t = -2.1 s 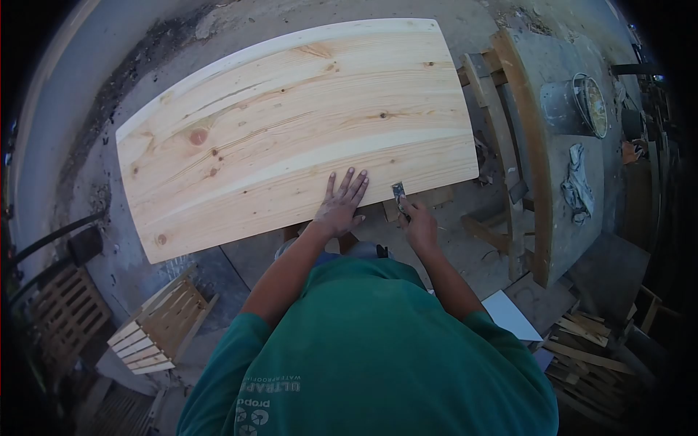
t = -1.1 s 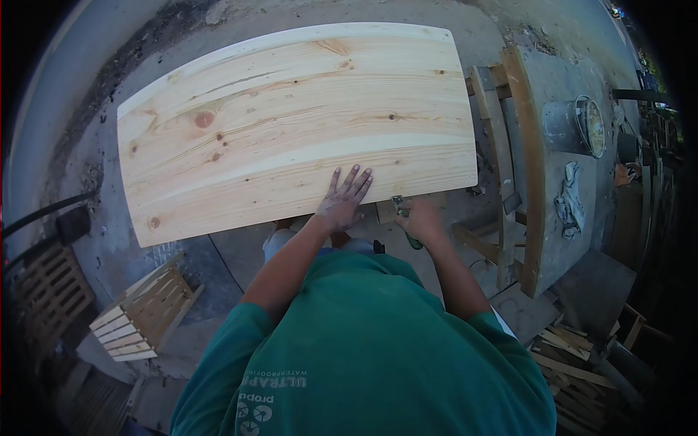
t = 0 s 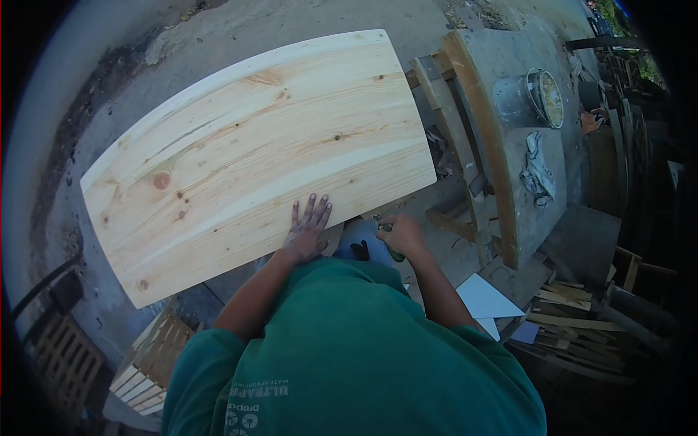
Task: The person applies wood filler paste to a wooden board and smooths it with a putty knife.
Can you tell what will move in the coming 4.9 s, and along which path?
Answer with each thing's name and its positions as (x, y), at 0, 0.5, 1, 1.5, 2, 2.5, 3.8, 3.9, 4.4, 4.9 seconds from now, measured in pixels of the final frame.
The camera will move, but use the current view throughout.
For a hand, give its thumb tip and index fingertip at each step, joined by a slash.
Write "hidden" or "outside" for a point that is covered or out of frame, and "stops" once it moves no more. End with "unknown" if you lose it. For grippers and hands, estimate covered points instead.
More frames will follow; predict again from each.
green-handled putty knife: (387, 232) (460, 187) (463, 151) (398, 57) (374, 43) (371, 36) (352, 31) (356, 28) (346, 25) (355, 24)
left hand: (329, 243)/(329, 205) (333, 189)/(316, 166) (310, 136)/(286, 124) unknown
right hand: (378, 237)/(383, 225) (455, 191)/(455, 180) (463, 158)/(460, 147) (402, 63)/(396, 53) (372, 47)/(369, 40) (367, 43)/(368, 38) (363, 27)/(350, 30) (366, 26)/(351, 28) (358, 28)/(343, 26) (365, 19)/(353, 26)

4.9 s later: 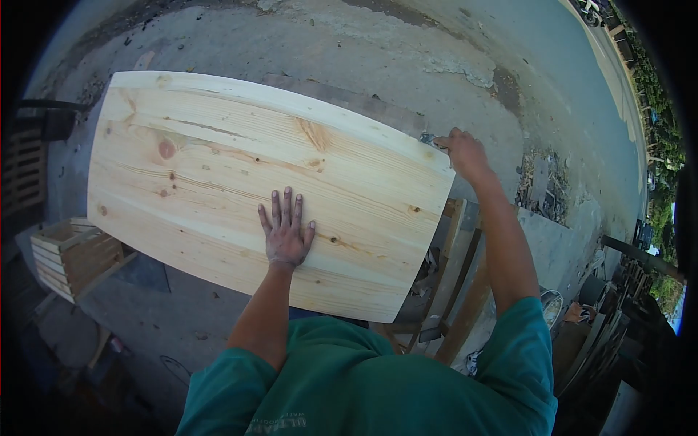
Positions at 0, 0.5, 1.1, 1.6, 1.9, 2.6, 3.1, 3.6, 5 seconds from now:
green-handled putty knife: (437, 144) (437, 145) (425, 144) (420, 145) (421, 144) (423, 139) (404, 145) (401, 135) (455, 198)
right hand: (450, 147)/(434, 142) (446, 154)/(434, 143) (441, 151)/(427, 144) (424, 156)/(421, 144) (430, 154)/(423, 144) (434, 142)/(420, 138) (413, 149)/(400, 141) (411, 136)/(400, 135) (454, 205)/(455, 190)

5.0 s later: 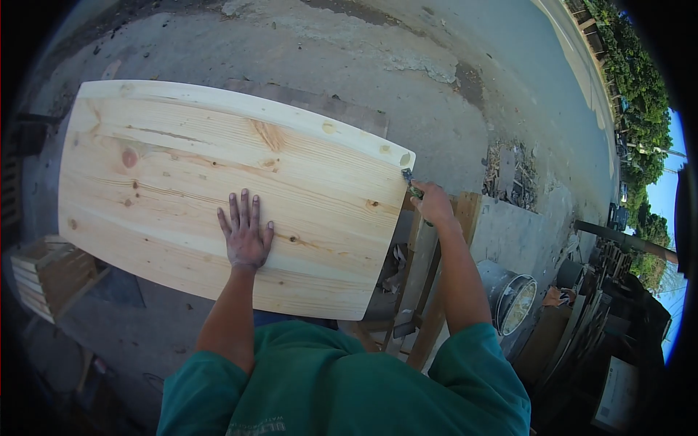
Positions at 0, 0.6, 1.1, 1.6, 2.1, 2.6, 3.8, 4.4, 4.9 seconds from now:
green-handled putty knife: (414, 190) (420, 172) (420, 166) (399, 201) (413, 195) (376, 218) (392, 228) (389, 244) (393, 216)
right hand: (413, 197)/(414, 182) (415, 173)/(417, 167) (412, 171)/(414, 164) (393, 209)/(395, 198) (404, 201)/(408, 192) (372, 232)/(375, 218) (384, 236)/(388, 224) (382, 249)/(386, 235) (382, 227)/(387, 216)

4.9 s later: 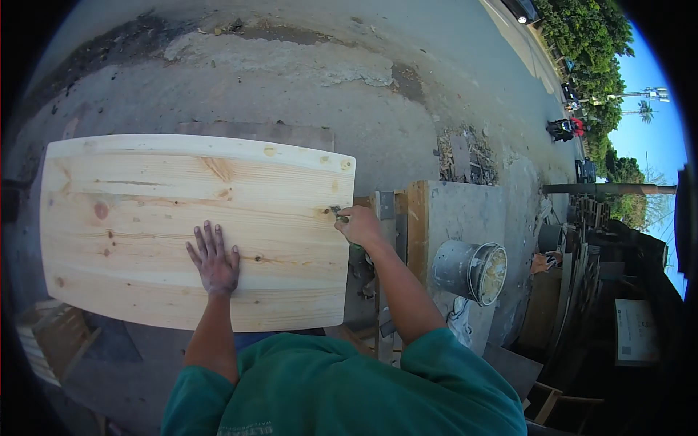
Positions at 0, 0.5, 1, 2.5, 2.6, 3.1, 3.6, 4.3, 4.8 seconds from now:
green-handled putty knife: (344, 218) (337, 226) (376, 308) (382, 322) (380, 311) (372, 292) (371, 289) (372, 286) (375, 276)
left hand: (234, 248)/(215, 225) (234, 250)/(215, 226) (236, 252)/(216, 228) (251, 326)/(230, 308) (254, 325)/(233, 310) (280, 338)/(260, 330) (297, 334)/(276, 327) (298, 336)/(279, 329) (292, 347)/(279, 334)
right hand: (335, 230)/(338, 220) (333, 241)/(338, 232) (369, 312)/(372, 300) (384, 327)/(381, 320) (382, 317)/(379, 309) (376, 296)/(370, 291) (374, 292)/(369, 287) (376, 289)/(371, 284) (364, 276)/(365, 280)

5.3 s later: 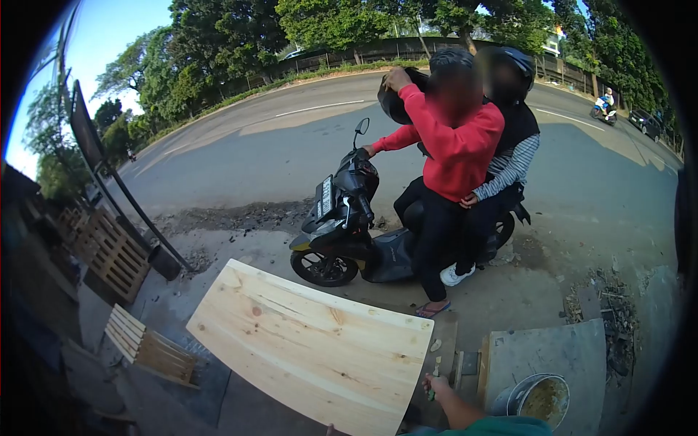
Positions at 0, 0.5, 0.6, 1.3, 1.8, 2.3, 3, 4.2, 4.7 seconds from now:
left hand: outside/(337, 432) outside/(343, 428) outside/(345, 431) outside/(348, 432) outside/(347, 431) (351, 435)/(346, 430) outside/(346, 432) (130, 272)/(98, 246) (146, 283)/(122, 263)
right hand: (426, 374)/(424, 379) (424, 365)/(422, 372) (424, 364)/(421, 370) (420, 365)/(412, 371) (425, 366)/(420, 371) (425, 363)/(421, 369) (420, 363)/(412, 369) (428, 363)/(421, 370) (424, 364)/(414, 370)

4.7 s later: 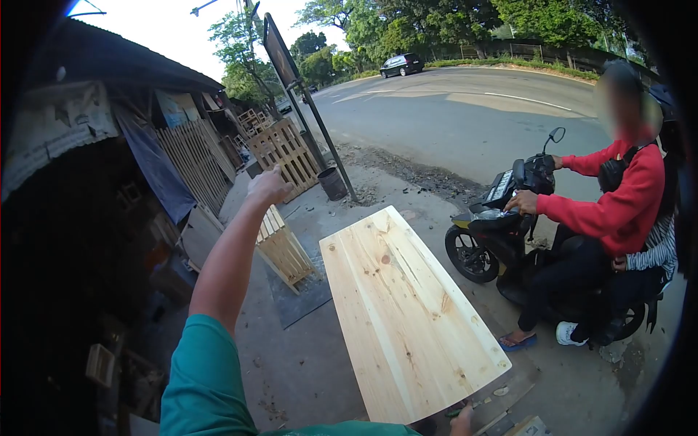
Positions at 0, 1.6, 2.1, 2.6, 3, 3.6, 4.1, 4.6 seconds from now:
green-handled putty knife: (459, 410) hidden (454, 415) (453, 405) (443, 350) (435, 327) (418, 341) (403, 335)
pine wood table: (407, 314) (407, 314) (407, 314) (414, 315) (410, 290) (408, 280) (400, 291) (385, 290)

